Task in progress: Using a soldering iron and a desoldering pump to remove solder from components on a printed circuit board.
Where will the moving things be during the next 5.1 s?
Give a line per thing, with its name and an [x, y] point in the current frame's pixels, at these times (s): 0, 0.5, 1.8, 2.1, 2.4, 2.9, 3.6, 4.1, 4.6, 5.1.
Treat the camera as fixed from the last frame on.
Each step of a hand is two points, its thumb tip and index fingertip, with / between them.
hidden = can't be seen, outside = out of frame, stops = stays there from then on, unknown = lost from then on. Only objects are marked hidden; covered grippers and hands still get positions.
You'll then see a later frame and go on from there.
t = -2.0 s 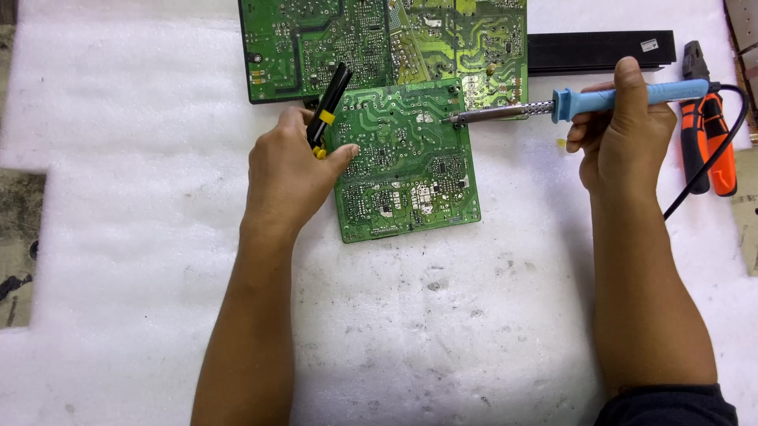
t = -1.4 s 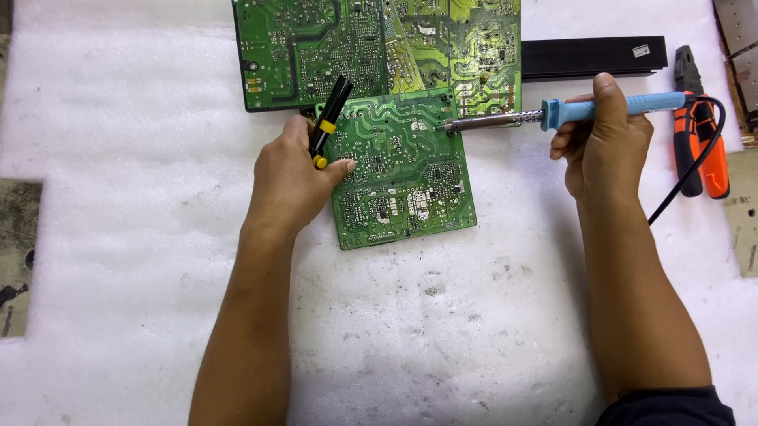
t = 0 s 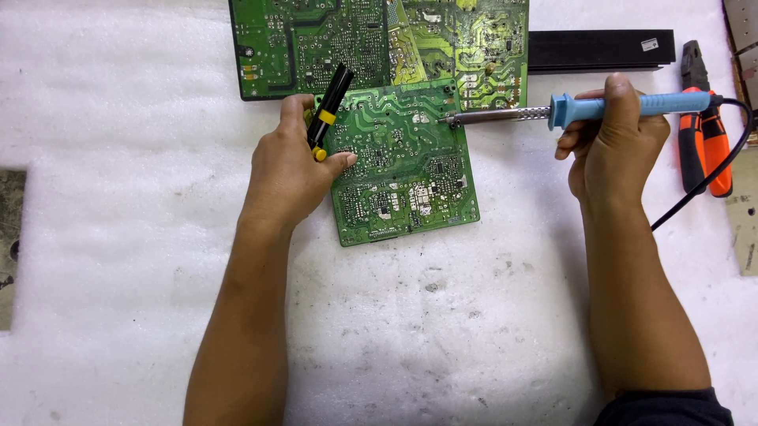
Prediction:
blue-handled soldering iron: [580, 110] [520, 124] [577, 105] [578, 105] [576, 105] [576, 106] [576, 108] stops
black and yellow desoldering pump: [328, 112] [330, 113] [334, 135] [335, 136] stops
left hand: [355, 158]/[314, 105] [357, 158]/[314, 104] [356, 194]/[304, 92] [356, 194]/[305, 90] [357, 194]/[302, 92] [356, 194]/[302, 99] [357, 196]/[302, 101] [357, 195]/[300, 92] [357, 196]/[302, 102] [357, 195]/[301, 99]
right hand: [616, 77]/[579, 102] [541, 89]/[523, 116] [614, 71]/[587, 101] [616, 69]/[589, 102] [616, 71]/[589, 102] [614, 71]/[588, 104] [608, 78]/[585, 102] [603, 73]/[585, 102] [606, 74]/[585, 103] [599, 78]/[577, 103]

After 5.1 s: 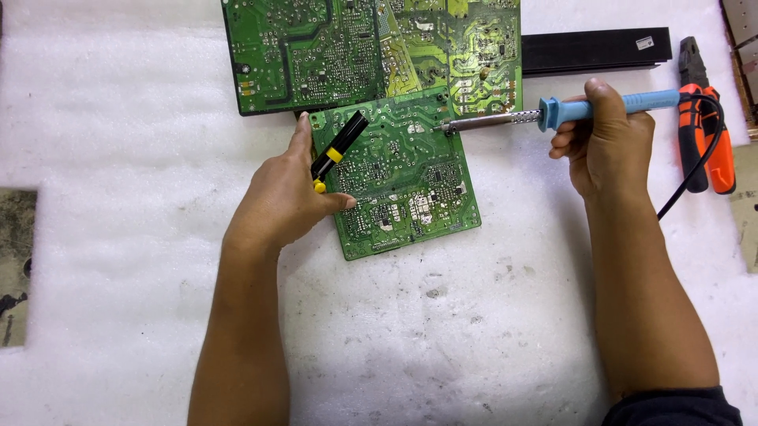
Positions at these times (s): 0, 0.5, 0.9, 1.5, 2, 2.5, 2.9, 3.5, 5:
right hand: [592, 81]/[571, 106] [599, 77]/[580, 106] [601, 77]/[583, 106] [595, 83]/[578, 110] [602, 78]/[588, 104] [605, 77]/[587, 106] [602, 78]/[583, 106] [599, 83]/[573, 108] [593, 78]/[576, 105]

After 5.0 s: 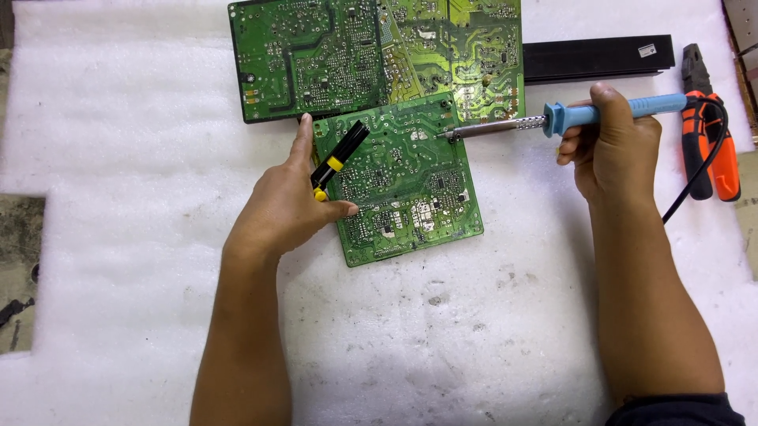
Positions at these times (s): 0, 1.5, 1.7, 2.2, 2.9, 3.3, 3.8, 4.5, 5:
blue-handled soldering iron: [570, 116] [547, 128] [534, 135] [529, 134] [540, 139] [537, 128] [535, 127] [525, 131] [529, 135]
black and yellow desoldering pump: [338, 159] [199, 126] [240, 137] [281, 128] [287, 118] [292, 107] [223, 116] [253, 117] [268, 114]
left hand: [359, 212]/[302, 113] [278, 127]/[245, 85] [297, 128]/[281, 102] [324, 135]/[301, 89] [340, 133]/[250, 64] [336, 130]/[315, 91] [259, 124]/[256, 95] [289, 126]/[286, 101] [307, 122]/[305, 93]
right hand: [595, 86]/[579, 112] [575, 108]/[552, 112] [559, 117]/[542, 120] [555, 119]/[540, 120] [571, 113]/[543, 123] [584, 110]/[543, 117] [577, 106]/[543, 116] [570, 107]/[526, 121] [573, 105]/[529, 122]

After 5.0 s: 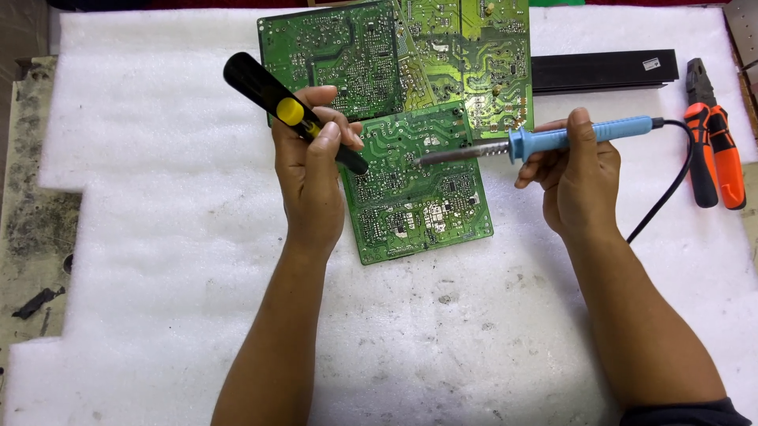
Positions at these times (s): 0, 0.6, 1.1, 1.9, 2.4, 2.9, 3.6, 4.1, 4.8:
blue-handled soldering iron: [537, 142] [529, 140] [517, 143] [550, 131] [543, 134] [548, 128] [549, 132] [526, 141] [544, 138]
black and yellow desoldering pump: [296, 116] [243, 154] [244, 118] [280, 117] [307, 123] [306, 120] stops
left hand: [331, 124]/[330, 97] [177, 149]/[296, 179] [286, 124]/[268, 95] [326, 126]/[314, 111] [347, 130]/[344, 118] [343, 128]/[343, 116] [346, 128]/[348, 117] stops
right hand: [579, 114]/[536, 129] [574, 114]/[532, 131] [569, 120]/[520, 134] [596, 111]/[556, 120] [586, 110]/[551, 123] [603, 106]/[557, 119] [604, 105]/[556, 118] [576, 116]/[530, 129] [591, 110]/[547, 125]

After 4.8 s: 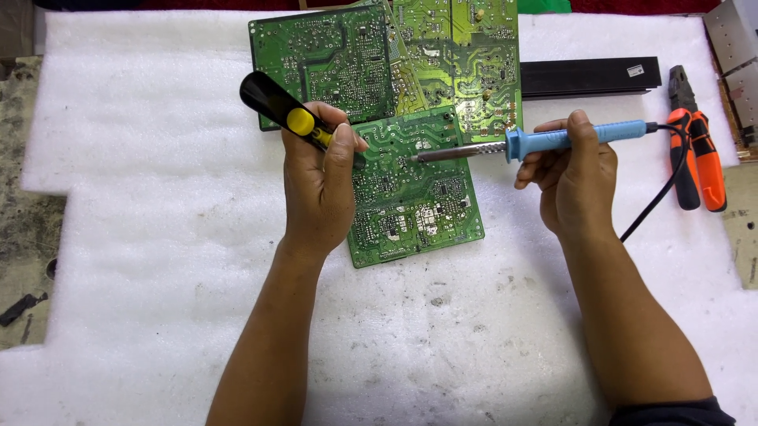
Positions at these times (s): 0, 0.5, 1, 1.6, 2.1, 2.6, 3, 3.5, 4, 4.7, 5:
blue-handled soldering iron: [533, 142] [522, 144] [506, 142] [499, 145] [507, 142] [481, 152] [456, 162] [462, 178] [542, 146] [458, 173] [437, 187]
black and yellow desoldering pump: [303, 121] [305, 122] [307, 122] [302, 118] [277, 119] [233, 121] [212, 119] [209, 118] [218, 119] [228, 120] [229, 122]
left hand: [342, 130]/[344, 121] [344, 133]/[347, 121] [347, 133]/[349, 121] [342, 132]/[344, 119] [315, 122]/[313, 104] [270, 117]/[260, 97] [247, 117]/[239, 94] [243, 117]/[236, 94] [256, 117]/[248, 97] [268, 118]/[257, 97] [270, 120]/[256, 99]
right hand: [578, 115]/[536, 129] [571, 118]/[526, 131] [558, 122]/[512, 131] [550, 125]/[505, 134] [561, 123]/[515, 132] [530, 135]/[486, 142] [499, 155]/[465, 150] [503, 157]/[466, 167] [591, 115]/[546, 137] [477, 188]/[474, 161] [452, 212]/[449, 187]

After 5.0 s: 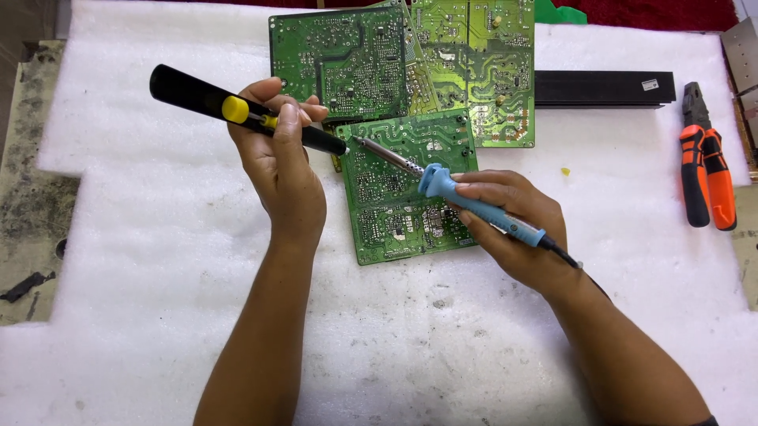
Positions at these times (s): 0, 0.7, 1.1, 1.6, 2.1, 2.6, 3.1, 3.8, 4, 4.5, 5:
blue-handled soldering iron: [448, 189] [453, 190] [440, 203] [510, 192] [540, 140] [505, 145] [517, 143] [516, 139] [500, 145] [505, 141] [536, 134]
black and yellow desoldering pump: [248, 112] [262, 122] [242, 124] [252, 122] [261, 114] [234, 117] [231, 118] [304, 125] [312, 127] [307, 125] [307, 123]
left hand: [287, 113]/[275, 91] [300, 119]/[290, 99] [279, 119]/[269, 96] [290, 120]/[281, 99] [300, 115]/[287, 85] [260, 113]/[249, 82] [255, 112]/[247, 86] [341, 127]/[337, 100] [350, 131]/[348, 102] stops
right hand: [462, 214]/[460, 190] [460, 221]/[457, 194] [455, 234]/[446, 209] [520, 209]/[532, 186] [565, 135]/[565, 122] [549, 146]/[532, 137] [568, 136]/[547, 131] [563, 139]/[550, 127] [547, 145]/[533, 133] [554, 142]/[538, 130] [584, 134]/[569, 125]

